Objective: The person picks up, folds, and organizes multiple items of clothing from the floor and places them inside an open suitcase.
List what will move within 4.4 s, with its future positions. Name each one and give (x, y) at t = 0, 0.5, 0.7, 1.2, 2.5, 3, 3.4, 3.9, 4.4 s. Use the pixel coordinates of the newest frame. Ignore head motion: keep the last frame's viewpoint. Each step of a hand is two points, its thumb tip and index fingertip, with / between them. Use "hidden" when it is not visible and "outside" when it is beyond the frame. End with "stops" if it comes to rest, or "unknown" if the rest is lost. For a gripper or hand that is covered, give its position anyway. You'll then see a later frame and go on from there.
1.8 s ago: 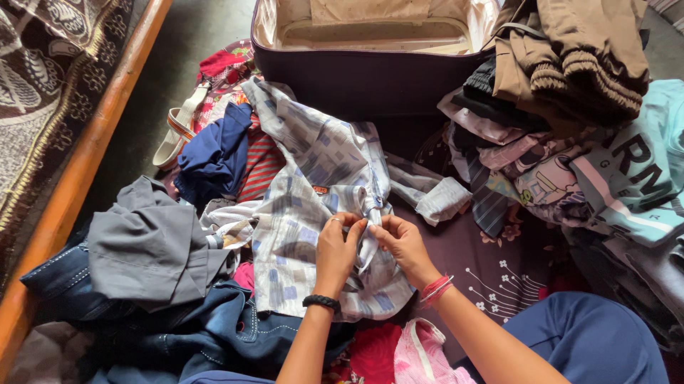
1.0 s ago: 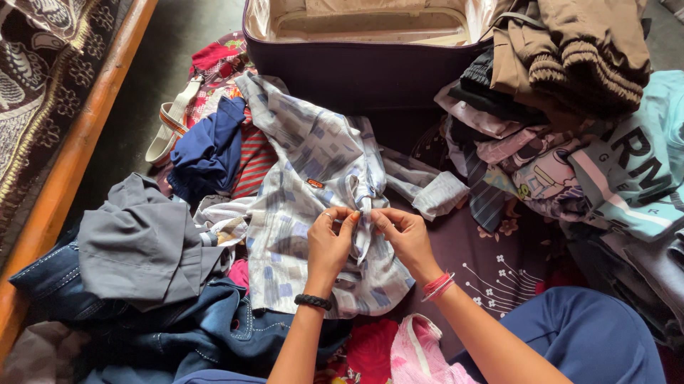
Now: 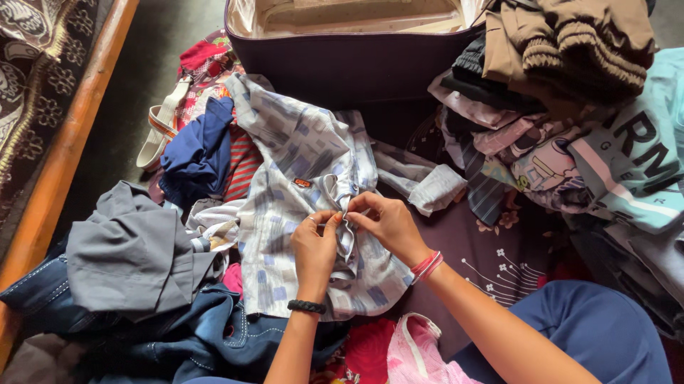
white and blue patterned shirt: (313, 203) (315, 203) (315, 199) (306, 209) (313, 244) (308, 246) (315, 226) (322, 229) (313, 233)
left hand: (339, 213)/(336, 214) (342, 212)/(338, 215) (338, 212)/(338, 216) (334, 230)/(332, 234) (327, 282)/(329, 276) (353, 294)/(330, 285) (328, 261)/(317, 277) (341, 284)/(327, 283) (289, 239)/(290, 240)
right hand: (350, 216)/(352, 210) (352, 218)/(356, 211) (355, 215)/(355, 215) (343, 241)/(351, 232) (367, 242)/(370, 227) (351, 126)/(354, 104) (355, 203)/(350, 189) (332, 241)/(338, 229) (352, 242)/(357, 232)

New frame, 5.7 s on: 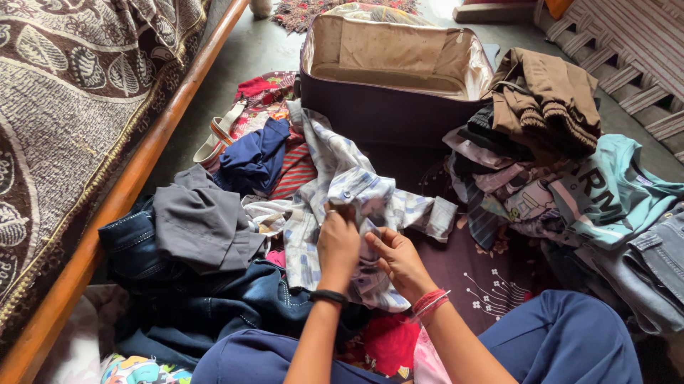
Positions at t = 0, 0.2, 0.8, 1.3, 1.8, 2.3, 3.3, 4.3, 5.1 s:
left hand: (349, 216)/(335, 208) (353, 222)/(326, 207) (352, 213)/(336, 207) (343, 217)/(329, 202) (361, 203)/(357, 206) (356, 202)/(352, 205) (357, 204)/(359, 204) (350, 199)/(352, 200) (335, 207)/(333, 219)
right hand: (370, 235)/(366, 233) (370, 234)/(366, 226) (373, 235)/(369, 220) (382, 230)/(375, 233) (382, 206)/(369, 209) (382, 211)/(371, 207) (371, 212)/(364, 214) (368, 206)/(361, 203) (343, 219)/(347, 211)

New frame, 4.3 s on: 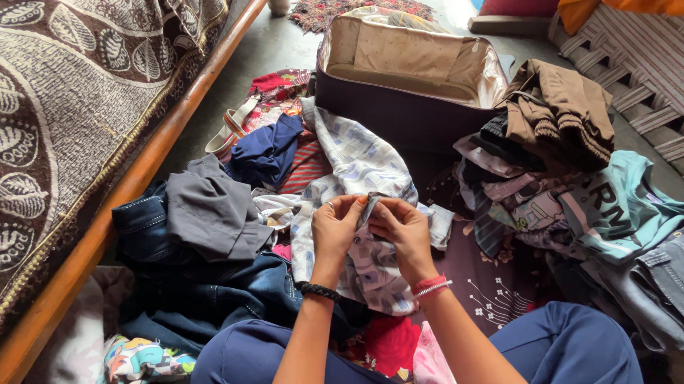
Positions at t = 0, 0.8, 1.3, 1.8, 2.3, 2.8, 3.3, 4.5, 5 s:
white and blue patterned shirt: (360, 203) (360, 208) (358, 211) (359, 225) (348, 222) (340, 225) (340, 227) (335, 230) (334, 230)
left hand: (362, 197)/(364, 198) (347, 204)/(344, 216) (327, 217)/(316, 225) (332, 218)/(320, 183) (280, 187)/(287, 191) (258, 182)/(267, 175) (243, 189)/(255, 184) (257, 192)/(269, 197) (323, 208)/(301, 180)
right hand: (380, 205)/(372, 202) (355, 216)/(359, 208) (401, 205)/(412, 197) (355, 214)/(347, 192) (399, 181)/(390, 186) (385, 205)/(379, 190) (420, 176)/(405, 188) (364, 217)/(368, 182) (401, 190)/(404, 179)

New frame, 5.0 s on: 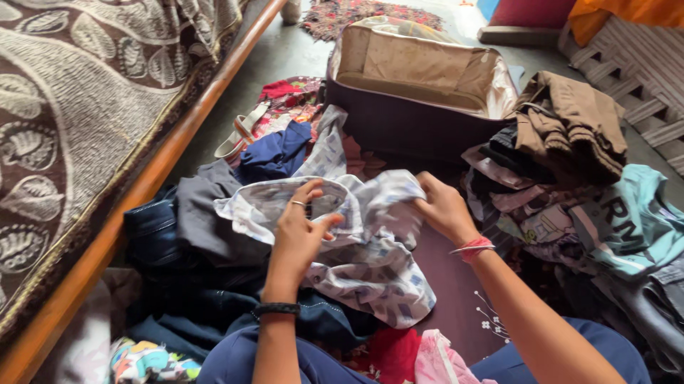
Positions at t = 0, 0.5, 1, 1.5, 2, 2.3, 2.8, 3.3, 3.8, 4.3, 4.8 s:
white and blue patterned shirt: (347, 237) (329, 222) (364, 140) (398, 115) (356, 182) (374, 184) (364, 188) (374, 177) (398, 223) (395, 213) (396, 209)
left hand: (338, 215)/(317, 186) (264, 196)/(262, 188) (233, 67)/(263, 54) (286, 196)/(278, 182) (291, 236)/(257, 239) (313, 258)/(300, 219) (279, 243)/(273, 232) (289, 216)/(285, 222) (315, 251)/(313, 272) (326, 223)/(337, 225) (317, 218)/(303, 211)
right hand: (414, 198)/(417, 187) (396, 282)/(402, 259) (488, 110)/(474, 102) (511, 168)/(526, 146) (436, 260)/(448, 239) (450, 246)/(459, 236) (442, 250)/(443, 235) (477, 217)/(476, 202) (481, 275)/(486, 258) (476, 284)/(469, 268) (488, 272)/(485, 265)

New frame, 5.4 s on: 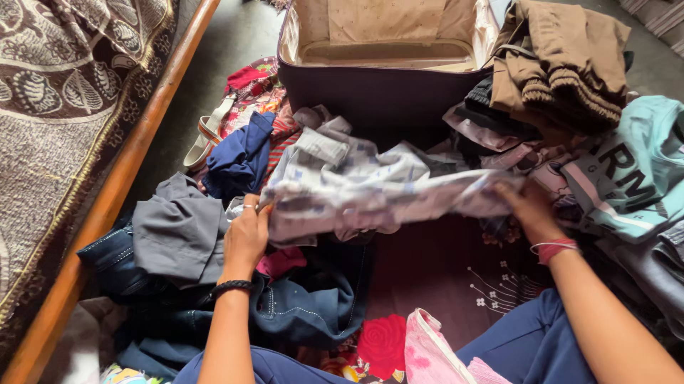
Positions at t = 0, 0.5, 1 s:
white and blue patterned shirt: (374, 189) (374, 205) (376, 208)
left hand: (268, 206)/(260, 203) (267, 234)/(257, 234) (274, 237)/(264, 237)
right hand: (498, 186)/(496, 183) (492, 200)/(498, 196) (495, 205)/(502, 202)

